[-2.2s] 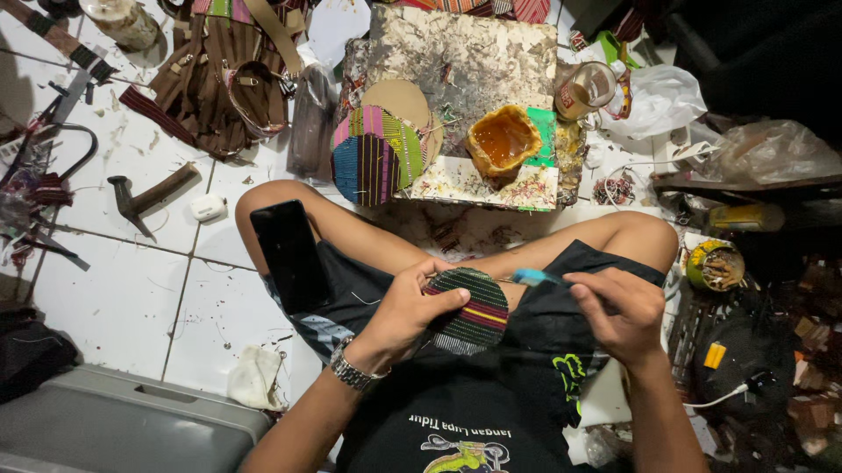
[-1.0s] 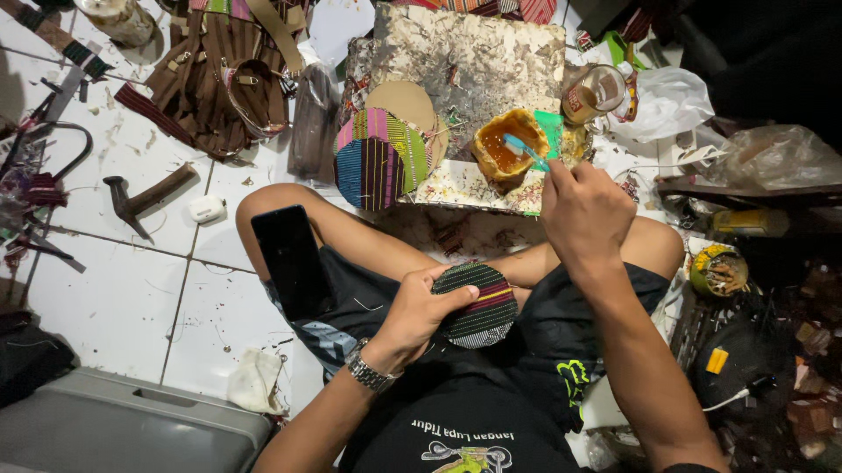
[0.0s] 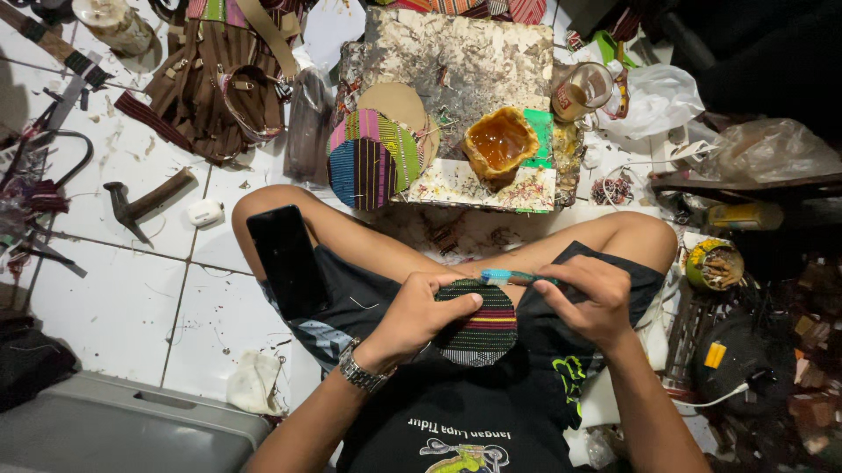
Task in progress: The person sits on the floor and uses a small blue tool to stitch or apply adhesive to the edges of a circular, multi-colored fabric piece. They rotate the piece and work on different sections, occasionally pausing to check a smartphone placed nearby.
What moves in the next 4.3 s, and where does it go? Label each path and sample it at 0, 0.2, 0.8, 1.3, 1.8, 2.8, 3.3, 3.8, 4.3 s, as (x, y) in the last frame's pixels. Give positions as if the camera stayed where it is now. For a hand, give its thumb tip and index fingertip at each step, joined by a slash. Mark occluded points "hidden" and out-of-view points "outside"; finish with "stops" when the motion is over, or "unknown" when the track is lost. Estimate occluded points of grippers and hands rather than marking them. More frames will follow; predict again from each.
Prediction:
blue toothbrush: (529, 279) (545, 281) (544, 280) (533, 289) (543, 293) (541, 288) (529, 288) (539, 287) (542, 287)
left hand: (487, 300)/(490, 291) (485, 296)/(488, 289) (486, 309)/(490, 305) (488, 311)/(493, 309) (493, 304)/(499, 298) (490, 303)/(492, 282) (493, 307)/(497, 290) (481, 303)/(479, 284) (484, 300)/(490, 281)
right hand: (535, 280)/(535, 271) (552, 284)/(553, 275) (556, 282)/(553, 277) (548, 290)/(544, 286) (554, 294)/(551, 283) (556, 290)/(548, 284) (546, 286)/(541, 281) (556, 290)/(548, 283) (560, 287)/(554, 281)

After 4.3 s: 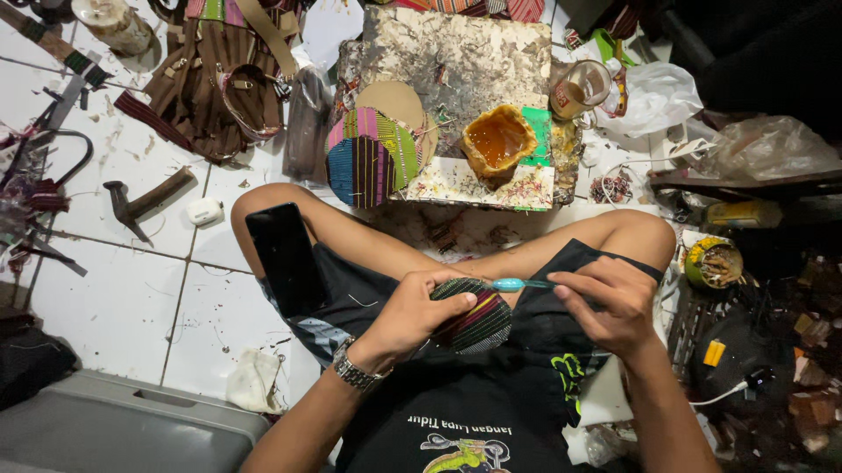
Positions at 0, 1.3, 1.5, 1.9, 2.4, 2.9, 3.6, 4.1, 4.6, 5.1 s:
blue toothbrush: (539, 284) (534, 285) (543, 298) (564, 274) (531, 262) (569, 242) hidden hidden (514, 16) (544, 273)
dark green striped fabric disc: (470, 315) (466, 318) (455, 309) (459, 279) (478, 278) (515, 239) (740, 23) outside outside outside
left hand: (481, 298)/(487, 279) (479, 298)/(485, 280) (466, 288)/(469, 268) (426, 251)/(443, 241) (409, 239)/(444, 236) (411, 241)/(423, 239) (446, 254)/(439, 258) (448, 246)/(435, 260) (447, 244)/(436, 258) (427, 241)/(436, 233)
right hand: (557, 284)/(551, 278) (553, 286)/(545, 279) (563, 297)/(555, 291) (548, 292)/(534, 273) (497, 287)/(497, 277) (523, 254)/(541, 239) (744, 106)/(767, 72) outside (485, 33)/(485, 25) (519, 274)/(514, 267)

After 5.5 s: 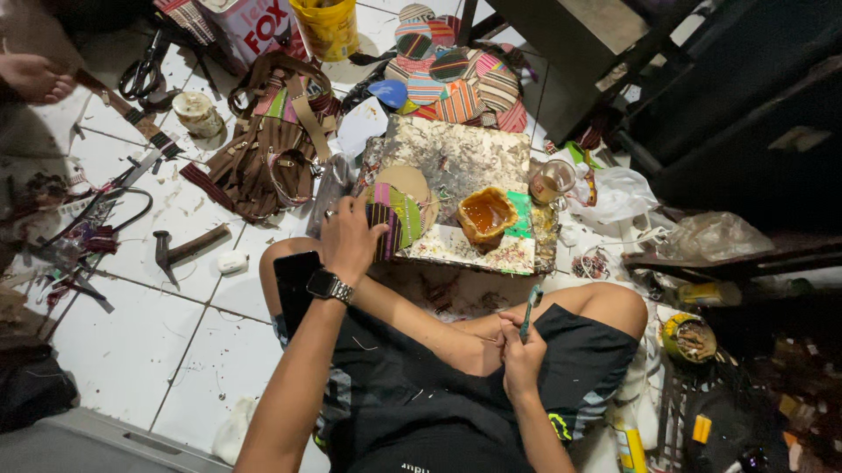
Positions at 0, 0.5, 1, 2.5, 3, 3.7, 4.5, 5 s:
blue toothbrush: (529, 314) (523, 307) (508, 313) (527, 309) (521, 320) (533, 316) (514, 345) (526, 326)
blue and brown striped fabric disc: (375, 231) (401, 267) (456, 324) (457, 329) (457, 334) (459, 329) (453, 307) (457, 310)
left hand: (388, 227)/(366, 191) (407, 255)/(394, 247) (449, 312)/(459, 307) (443, 320)/(458, 314) (453, 351)/(463, 327) (445, 346)/(458, 317) (392, 297)/(447, 287) (418, 308)/(440, 284)
right hand: (506, 321)/(502, 315) (501, 316)/(498, 308) (489, 315)/(490, 306) (526, 301)/(509, 277) (507, 315)/(478, 295) (523, 311)/(493, 294) (494, 340)/(462, 322) (503, 329)/(495, 322)

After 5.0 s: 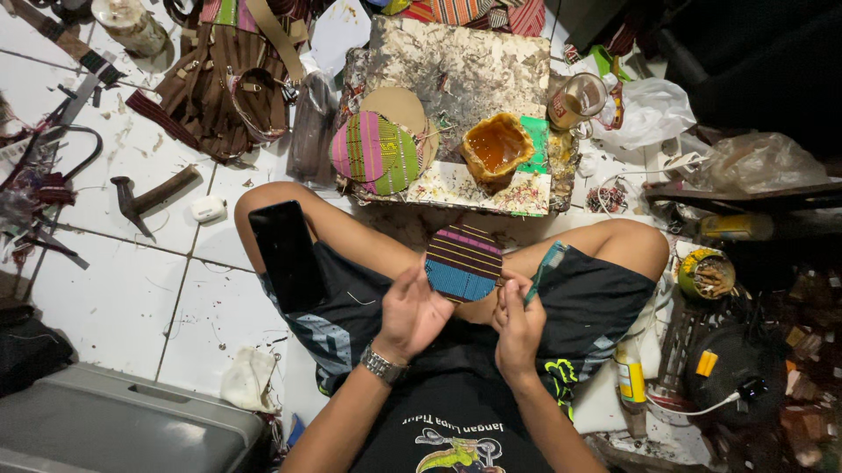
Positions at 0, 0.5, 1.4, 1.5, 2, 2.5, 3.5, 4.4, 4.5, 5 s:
blue toothbrush: (538, 280) (551, 277) (552, 263) (541, 262) (544, 267) (477, 287) (505, 261) (539, 255) (518, 257) (523, 262)
blue and brown striped fabric disc: (463, 263) (461, 269) (446, 261) (450, 263) (450, 266) (454, 272) (462, 275) (473, 299) stops
left hand: (420, 265)/(445, 235) (444, 269)/(450, 249) (431, 262)/(434, 242) (435, 265)/(440, 246) (433, 268)/(440, 255) (447, 273)/(455, 266) (452, 278)/(464, 270) (465, 290)/(477, 289) (466, 291)/(477, 286) (463, 294)/(472, 296)
right hand: (513, 283)/(504, 274) (518, 271)/(503, 274) (528, 262)/(516, 278) (503, 268)/(511, 255) (518, 256)/(511, 259) (466, 280)/(471, 270) (466, 266)/(489, 252) (513, 258)/(498, 248) (482, 273)/(482, 262) (484, 276)/(484, 276)

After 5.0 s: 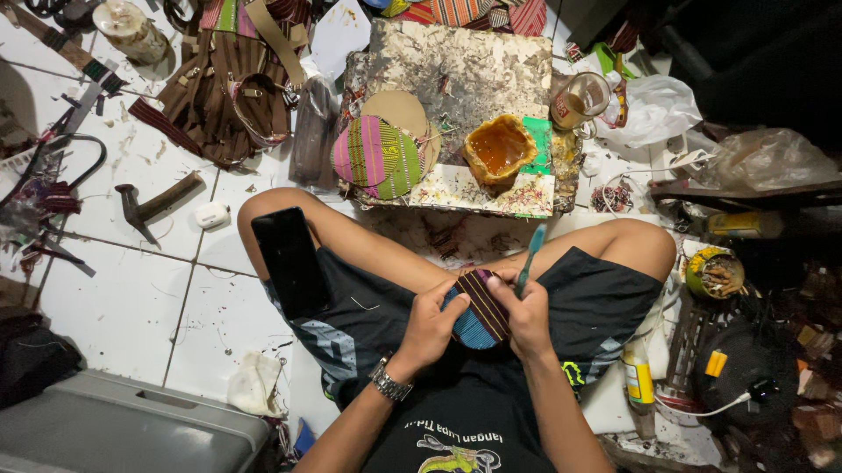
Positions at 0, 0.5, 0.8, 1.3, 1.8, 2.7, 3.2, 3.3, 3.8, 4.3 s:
blue toothbrush: (528, 264) (535, 267) (534, 267) (571, 261) (572, 258) (572, 256) (568, 257) (565, 259) (548, 261) (554, 262)
blue and brown striped fabric disc: (479, 309) (478, 310) (478, 310) (506, 284) (508, 280) (510, 280) (504, 280) (501, 282) (485, 287) (467, 274)
left hand: (467, 298)/(476, 300) (467, 298)/(476, 296) (467, 292)/(476, 271) (431, 269)/(441, 239) (449, 270)/(445, 265) (310, 247)/(253, 219) (379, 263)/(353, 245) (426, 266)/(420, 242) (476, 273)/(478, 258) (464, 275)/(457, 254)
right hand: (488, 279)/(489, 279) (501, 280)/(499, 282) (499, 284)/(500, 280) (537, 268)/(531, 271) (541, 266)/(536, 266) (541, 267)/(536, 269) (534, 266)/(530, 267) (533, 270)/(528, 267) (513, 279)/(509, 270) (518, 271)/(514, 263)

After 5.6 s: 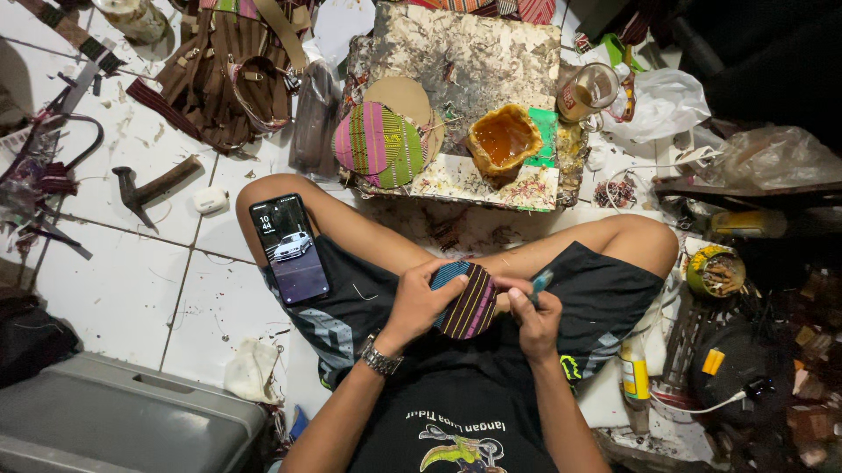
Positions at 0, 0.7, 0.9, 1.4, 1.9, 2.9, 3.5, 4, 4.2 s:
blue toothbrush: (538, 289) (528, 280) (525, 280) (530, 220) (542, 160) (554, 201) (535, 256) (503, 284) (518, 276)
blue and brown striped fabric disc: (462, 300) (466, 300) (463, 299) (459, 305) (451, 277) (439, 256) (474, 260) (469, 309) (471, 299)
left hand: (468, 280)/(465, 266) (467, 281)/(467, 269) (461, 283)/(451, 281) (465, 293)/(456, 284) (451, 266)/(454, 252) (447, 257)/(432, 260) (473, 253)/(454, 244) (483, 305)/(474, 289) (486, 282)/(486, 273)
right hand: (508, 287)/(496, 273) (496, 285)/(491, 260) (487, 289)/(491, 260) (551, 237)/(535, 224) (552, 175)/(549, 163) (573, 217)/(566, 206) (525, 283)/(516, 259) (490, 314)/(493, 309) (531, 285)/(504, 282)

